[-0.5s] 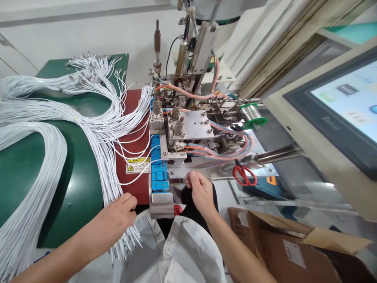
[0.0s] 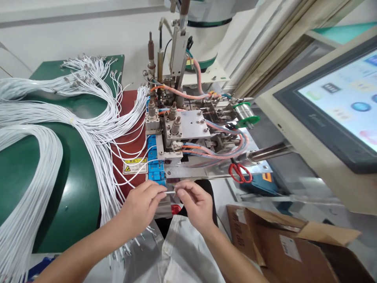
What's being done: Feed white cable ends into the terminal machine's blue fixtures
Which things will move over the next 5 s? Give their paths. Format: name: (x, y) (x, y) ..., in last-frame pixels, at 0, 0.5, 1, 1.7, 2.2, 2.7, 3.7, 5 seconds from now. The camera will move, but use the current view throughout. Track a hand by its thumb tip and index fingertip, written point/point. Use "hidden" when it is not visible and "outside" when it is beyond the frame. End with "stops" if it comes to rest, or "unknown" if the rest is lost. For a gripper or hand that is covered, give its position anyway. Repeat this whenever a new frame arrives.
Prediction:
white cable: (167, 193) (167, 187) (164, 184) (163, 187) (163, 183) (158, 178) (158, 177) (152, 161)
left hand: (162, 193)/(168, 191) (166, 188)/(169, 189) (164, 187)/(165, 189) (162, 190)/(164, 195) (162, 186)/(164, 177) (154, 182)/(157, 179) (148, 184)/(154, 180) (167, 189)/(169, 189)
right hand: (180, 188)/(175, 187) (174, 187)/(171, 188) (171, 184)/(169, 189) (170, 186)/(168, 192) (170, 183)/(168, 186) (170, 176)/(169, 180) (171, 168)/(171, 179) (172, 184)/(169, 188)

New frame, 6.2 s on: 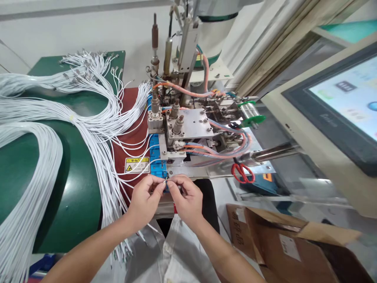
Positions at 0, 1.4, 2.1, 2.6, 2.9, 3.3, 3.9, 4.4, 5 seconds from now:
white cable: (164, 182) (163, 182) (161, 176) (160, 177) (161, 176) (154, 160) stops
left hand: (164, 184)/(165, 185) (164, 184)/(167, 173) (152, 178)/(158, 179) (152, 177)/(158, 179) (151, 179)/(157, 179) (151, 207)/(151, 205) (169, 190)/(172, 184) (168, 186)/(169, 186) (170, 191)/(168, 185)
right hand: (170, 182)/(168, 185) (169, 180)/(168, 183) (172, 176)/(171, 180) (172, 171)/(171, 180) (171, 170)/(172, 182) (195, 165)/(188, 176) (180, 182)/(177, 184) (177, 179)/(175, 186) (241, 168)/(239, 164)

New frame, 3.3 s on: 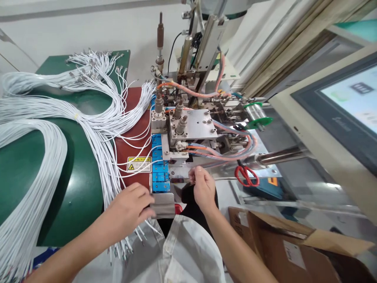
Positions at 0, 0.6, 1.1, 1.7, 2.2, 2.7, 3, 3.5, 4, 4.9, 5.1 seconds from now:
red-handled scissors: (245, 174) (245, 174) (245, 174) (246, 171) (244, 171) (231, 193) (213, 221) (180, 218) (179, 215) stops
white cable: hidden (170, 186) (170, 185) (165, 188) (162, 185) (159, 181) (163, 185) (163, 186) (165, 186) stops
left hand: (152, 206)/(152, 204) (171, 190)/(173, 184) (170, 186)/(170, 186) (172, 191)/(170, 186) (166, 188)/(170, 182) (161, 184)/(162, 178) (162, 184)/(165, 183) (163, 186)/(166, 189) (165, 188)/(167, 189) (165, 189)/(166, 192) (166, 189)/(167, 192)
right hand: (197, 166)/(190, 177) (182, 182)/(178, 184) (179, 179)/(176, 187) (245, 171)/(244, 167) (245, 173)/(248, 168) unknown

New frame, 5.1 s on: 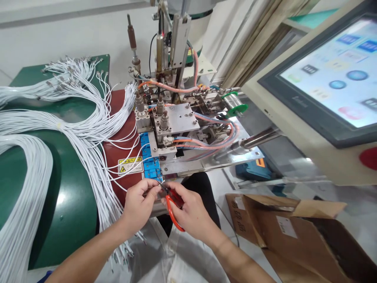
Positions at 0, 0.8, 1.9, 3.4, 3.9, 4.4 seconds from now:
red-handled scissors: (171, 206) (179, 196) (183, 190) (225, 156) (229, 157) (229, 157)
right hand: (166, 199)/(162, 188) (166, 184)/(172, 180) (171, 180)/(173, 173) (226, 154)/(229, 154) (167, 182)/(162, 182) (163, 179)/(161, 181)

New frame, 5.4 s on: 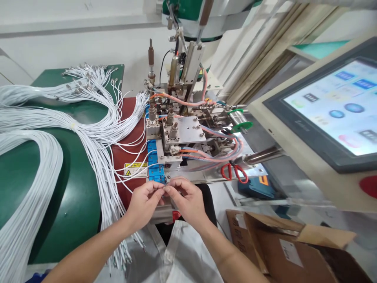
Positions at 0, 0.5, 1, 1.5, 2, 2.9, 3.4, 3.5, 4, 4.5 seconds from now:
white cable: (163, 188) (163, 188) (164, 188) (165, 187) (163, 186) (158, 180) (157, 180) (157, 180) (157, 180) (153, 165)
left hand: (163, 189)/(166, 191) (164, 190)/(166, 193) (163, 190)/(164, 194) (165, 188)/(167, 187) (160, 189)/(164, 181) (150, 182)/(156, 182) (150, 182)/(156, 183) (150, 182)/(156, 183) (150, 182)/(157, 183) (147, 197)/(153, 193)
right hand: (167, 187)/(168, 190) (168, 187)/(168, 191) (170, 188)/(169, 196) (169, 186)/(169, 189) (171, 186)/(169, 188) (170, 179)/(168, 181) (169, 177)/(168, 181) (169, 177)/(169, 181) (168, 173)/(170, 185) (186, 170)/(181, 180)

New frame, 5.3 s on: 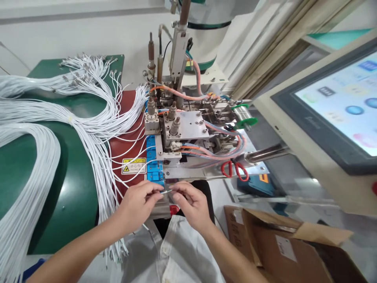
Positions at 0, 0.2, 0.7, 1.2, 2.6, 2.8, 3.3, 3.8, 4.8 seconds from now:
white cable: (165, 192) (165, 187) (164, 187) (162, 184) (158, 178) (156, 177) (157, 176) (151, 161) (151, 161)
left hand: (159, 193)/(164, 190) (161, 189)/(167, 185) (163, 189)/(167, 191) (161, 185)/(162, 188) (154, 181)/(159, 178) (150, 178)/(154, 179) (150, 177)/(153, 179) (146, 203)/(151, 203) (162, 193)/(167, 192)
right hand: (175, 190)/(170, 190) (171, 185)/(168, 188) (170, 185)/(168, 190) (166, 183)/(165, 188) (169, 177)/(168, 181) (167, 175)/(167, 181) (167, 172)/(168, 181) (185, 168)/(180, 177) (186, 187)/(176, 188)

